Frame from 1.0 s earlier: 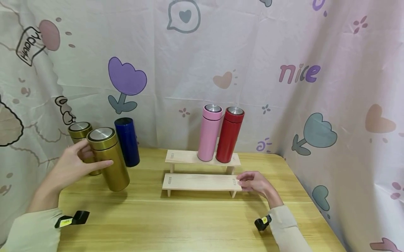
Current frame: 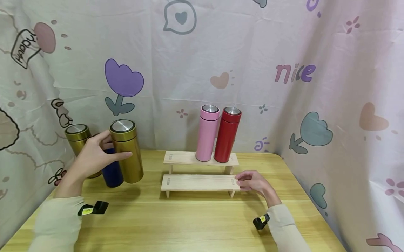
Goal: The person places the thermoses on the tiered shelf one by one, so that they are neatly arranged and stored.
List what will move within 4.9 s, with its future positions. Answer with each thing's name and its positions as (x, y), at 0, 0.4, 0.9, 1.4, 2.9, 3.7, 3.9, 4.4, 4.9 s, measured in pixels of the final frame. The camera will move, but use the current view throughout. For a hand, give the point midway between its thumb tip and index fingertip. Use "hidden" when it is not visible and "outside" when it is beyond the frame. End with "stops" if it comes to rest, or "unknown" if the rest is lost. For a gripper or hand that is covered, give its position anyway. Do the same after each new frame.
gold thermos: (128, 151) (134, 146) (146, 140) (155, 135) (181, 130) (184, 132) stops
left hand: (121, 143) (128, 139) (140, 130) (151, 126) (178, 120) stops

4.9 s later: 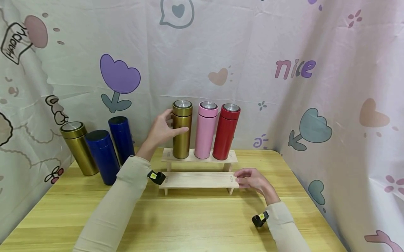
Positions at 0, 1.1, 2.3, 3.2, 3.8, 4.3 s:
left hand: (178, 118) (166, 124) (85, 130) (83, 146) (90, 155) (94, 160)

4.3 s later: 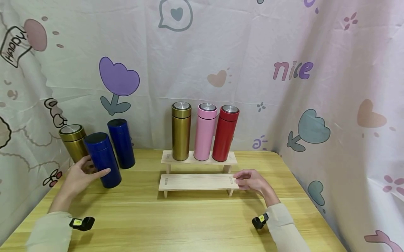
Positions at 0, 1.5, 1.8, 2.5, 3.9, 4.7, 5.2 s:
blue thermos: (104, 160) (105, 158) (109, 156) (120, 156) (138, 151) (153, 150) (166, 151)
left hand: (93, 162) (94, 160) (98, 158) (111, 156) (128, 153) (146, 153) (159, 153)

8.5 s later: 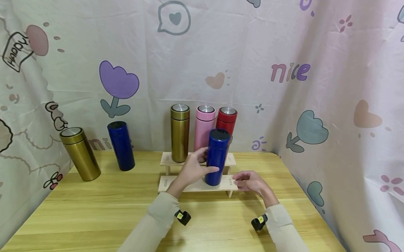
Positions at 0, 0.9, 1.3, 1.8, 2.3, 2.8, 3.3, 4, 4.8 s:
blue thermos: (217, 157) (223, 160) stops
left hand: (212, 158) (218, 160) (219, 160) (220, 161) (220, 161) (220, 161) (219, 161) (198, 164) (161, 158)

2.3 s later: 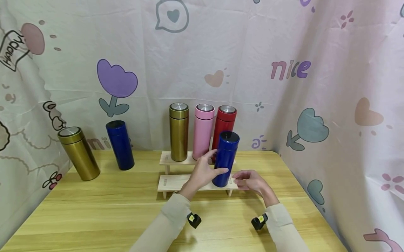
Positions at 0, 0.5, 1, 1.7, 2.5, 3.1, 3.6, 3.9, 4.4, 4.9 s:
left hand: (219, 160) (219, 160) (218, 160) (198, 163) (160, 158) (147, 154) (119, 149) (110, 149) (108, 147) (113, 147)

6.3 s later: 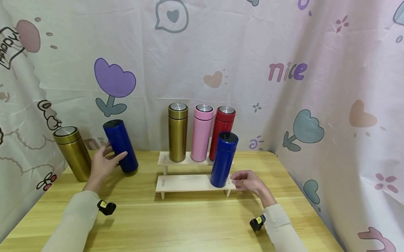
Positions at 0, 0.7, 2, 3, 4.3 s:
blue thermos: (121, 146) (130, 146) (144, 148) (150, 151) (179, 155)
left hand: (111, 147) (121, 147) (134, 150) (141, 152) (172, 156)

